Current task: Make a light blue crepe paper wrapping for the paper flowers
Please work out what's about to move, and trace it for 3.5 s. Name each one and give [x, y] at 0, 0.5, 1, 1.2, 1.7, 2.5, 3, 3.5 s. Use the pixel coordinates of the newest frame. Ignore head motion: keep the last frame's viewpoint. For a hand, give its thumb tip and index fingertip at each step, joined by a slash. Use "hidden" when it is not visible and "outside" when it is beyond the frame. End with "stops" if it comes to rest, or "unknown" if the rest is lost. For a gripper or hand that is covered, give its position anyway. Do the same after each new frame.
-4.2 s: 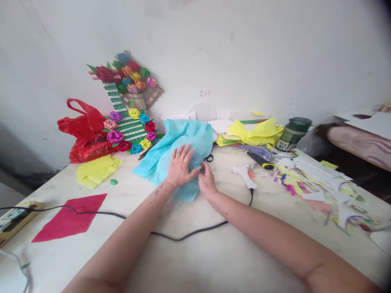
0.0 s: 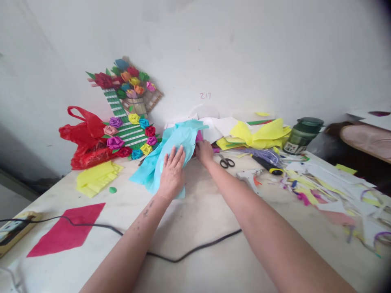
light blue crepe paper sheet: [171, 156] [176, 159] [179, 161] [179, 164] [176, 165] stops
left hand: [178, 170]/[186, 153] [181, 174]/[192, 159] [184, 181]/[196, 168] [182, 186]/[196, 174] [179, 190]/[192, 179] [175, 191]/[190, 183] [172, 189]/[188, 179] [180, 198]/[186, 181]
right hand: [196, 147]/[195, 144] [199, 151]/[197, 144] [215, 138]/[204, 139] [217, 138]/[205, 138] [202, 154]/[202, 153] [218, 148]/[219, 143] [195, 184]/[192, 182] unknown

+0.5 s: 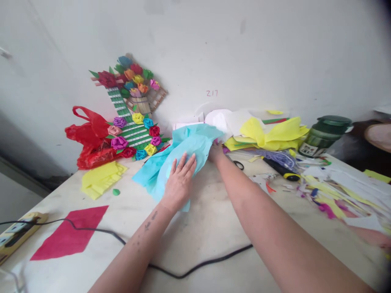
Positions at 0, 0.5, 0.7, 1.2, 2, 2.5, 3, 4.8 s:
light blue crepe paper sheet: [180, 161] [184, 164] [184, 167] [181, 168] stops
left hand: [186, 179]/[198, 162] [189, 185]/[202, 172] [187, 191]/[202, 179] [184, 195]/[198, 183] [179, 196]/[195, 187] [177, 194]/[193, 183] [185, 205]/[192, 186] [179, 187]/[188, 174]
right hand: [205, 152]/[203, 145] [223, 139]/[210, 140] [225, 139]/[211, 138] [209, 157]/[209, 155] [226, 151]/[227, 145] [200, 189]/[198, 186] unknown

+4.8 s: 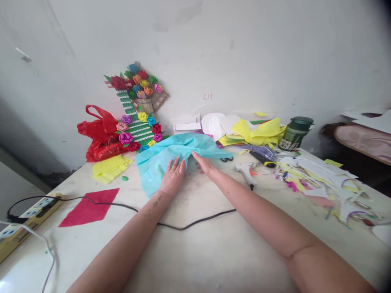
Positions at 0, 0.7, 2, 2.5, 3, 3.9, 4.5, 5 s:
light blue crepe paper sheet: [180, 156] [178, 150] [200, 155] [196, 143] [193, 152] [192, 159] [195, 161] [198, 160]
magenta crepe paper piece: [219, 146] [219, 146] [219, 146] [219, 146] [206, 140] [194, 134] stops
left hand: [180, 171]/[187, 161] [174, 174]/[185, 166] [186, 177]/[197, 170] [176, 171]/[188, 163] [184, 174]/[193, 166] [187, 182]/[196, 177] [190, 188]/[198, 182] [176, 172]/[171, 158]
right hand: [194, 152]/[192, 160] [199, 147]/[201, 144] unknown

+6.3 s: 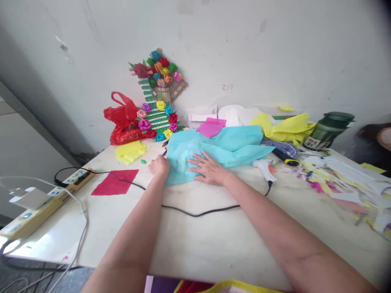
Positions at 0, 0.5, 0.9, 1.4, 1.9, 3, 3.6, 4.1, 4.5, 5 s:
left hand: [167, 159]/[164, 160] [169, 157]/[163, 154] [169, 158]/[165, 155] [192, 158]/[185, 146] [196, 165]/[184, 146] [204, 163]/[190, 143] [206, 164]/[191, 143] unknown

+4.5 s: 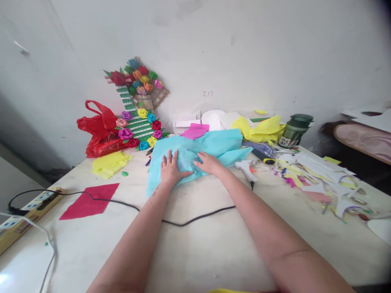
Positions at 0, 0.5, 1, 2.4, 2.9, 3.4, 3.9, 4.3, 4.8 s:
right hand: [195, 163]/[197, 154] [200, 146]/[196, 144] [194, 143]/[193, 141] [188, 148]/[192, 147] [191, 148]/[195, 146] [191, 143]/[193, 142] [190, 151]/[192, 150] stops

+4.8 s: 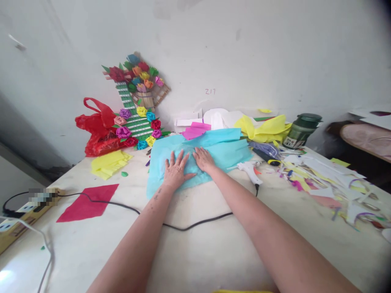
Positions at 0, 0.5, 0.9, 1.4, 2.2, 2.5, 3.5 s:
right hand: [193, 153]/[195, 148] [192, 151]/[196, 145] [188, 157]/[190, 150] [185, 164]/[187, 151] [185, 165]/[188, 151] [186, 164]/[188, 151] [194, 154]/[196, 143]

